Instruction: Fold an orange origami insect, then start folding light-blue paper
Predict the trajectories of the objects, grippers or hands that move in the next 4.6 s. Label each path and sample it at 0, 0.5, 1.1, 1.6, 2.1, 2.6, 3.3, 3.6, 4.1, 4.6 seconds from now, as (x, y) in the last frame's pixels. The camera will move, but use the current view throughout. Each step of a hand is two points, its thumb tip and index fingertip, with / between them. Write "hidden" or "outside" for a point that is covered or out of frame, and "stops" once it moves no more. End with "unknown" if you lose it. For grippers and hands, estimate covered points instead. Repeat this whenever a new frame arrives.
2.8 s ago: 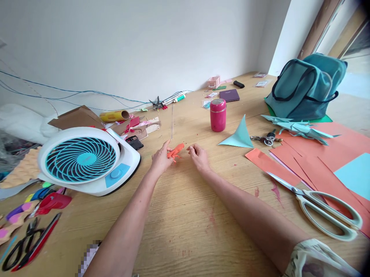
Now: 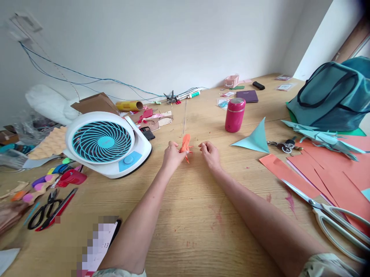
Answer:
left hand: (188, 152)/(178, 147) (177, 156)/(175, 154) (179, 157)/(180, 158) (180, 157)/(181, 160) (180, 157)/(184, 155) (179, 156)/(184, 154) (181, 156)/(185, 153) (182, 155)/(184, 154) (182, 154)/(182, 155) (182, 157)/(181, 159)
right hand: (202, 144)/(199, 148) (202, 144)/(199, 148) (201, 145)/(200, 149) (195, 151)/(194, 149) (195, 151)/(193, 150) (195, 152)/(192, 150) (196, 152)/(192, 150) (195, 152)/(192, 150) (197, 151)/(194, 149) (200, 149)/(198, 146)

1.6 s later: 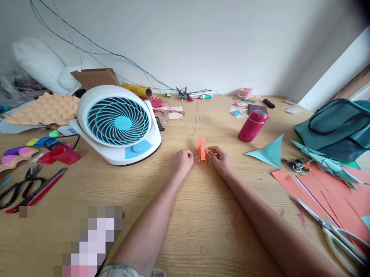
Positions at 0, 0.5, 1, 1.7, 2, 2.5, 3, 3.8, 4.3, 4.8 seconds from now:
right hand: (210, 152)/(208, 150) (208, 153)/(205, 150) (208, 153)/(205, 151) (209, 154)/(205, 151) (209, 154)/(205, 151) (211, 152)/(208, 150) (214, 151)/(212, 147) (215, 146)/(214, 147) unknown

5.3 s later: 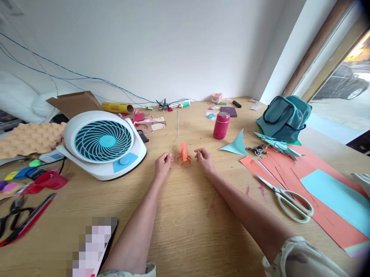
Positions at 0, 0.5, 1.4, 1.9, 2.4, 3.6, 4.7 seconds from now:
light-blue folded paper triangle: (237, 145) (237, 145) (237, 145) (237, 145) (220, 169) (209, 226) (203, 238)
light-blue rectangular paper sheet: (338, 196) (338, 196) (338, 196) (338, 196) (338, 196) (337, 195) (293, 189)
left hand: (175, 156)/(172, 153) (205, 206)/(203, 219) (205, 212)/(205, 225) (204, 213)/(203, 225) (193, 205)/(190, 200) (204, 214)/(201, 212) (204, 227)/(205, 226)
right hand: (193, 151)/(194, 150) (253, 188)/(247, 186) (276, 187)/(272, 185) (244, 147)/(246, 143) (229, 163)/(227, 166) outside (303, 222)/(297, 210)

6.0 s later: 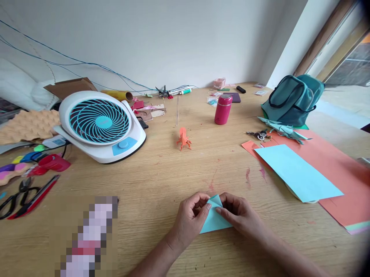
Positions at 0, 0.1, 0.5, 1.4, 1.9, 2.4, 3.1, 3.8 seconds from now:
light-blue folded paper triangle: (214, 217) (213, 216) (214, 219) (211, 222) (208, 222) (210, 226) stops
left hand: (211, 204)/(212, 207) (210, 203)/(211, 206) (213, 207)/(210, 212) (212, 208)/(208, 214) (208, 205)/(203, 213) (212, 210)/(204, 217) stops
right hand: (213, 210)/(216, 213) (214, 209)/(216, 213) (213, 211)/(218, 218) (213, 212)/(218, 220) (214, 211)/(218, 219) (214, 212)/(219, 221) stops

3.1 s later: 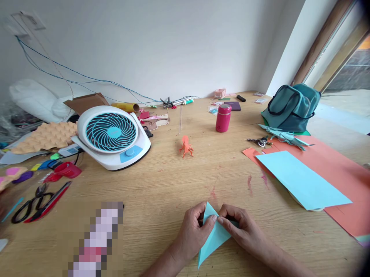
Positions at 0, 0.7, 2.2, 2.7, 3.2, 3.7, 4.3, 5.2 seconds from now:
orange origami insect: (186, 145) (186, 145) (186, 145) (187, 143) (187, 143) (185, 142) (185, 141) (192, 140)
light-blue folded paper triangle: (212, 235) (212, 235) hidden (215, 217) stops
left hand: (214, 216)/(208, 224) (215, 216)/(208, 223) (197, 187)/(197, 195) (190, 146)/(181, 144) (189, 148)/(183, 145) (184, 148)/(179, 143) (183, 147)/(178, 142) (191, 148)/(186, 142)

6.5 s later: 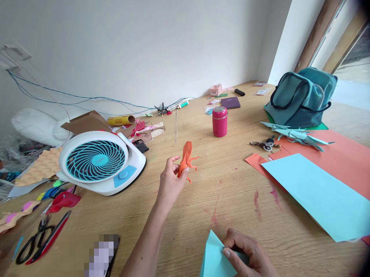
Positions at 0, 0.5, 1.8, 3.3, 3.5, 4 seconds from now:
orange origami insect: (187, 158) (187, 159) (190, 169) (182, 163) stops
light-blue folded paper triangle: (214, 257) (215, 258) (215, 264) (215, 265) (215, 263) (215, 261)
left hand: (186, 168)/(181, 159) (187, 169)/(181, 159) (189, 180)/(185, 169) (182, 169)/(179, 168) stops

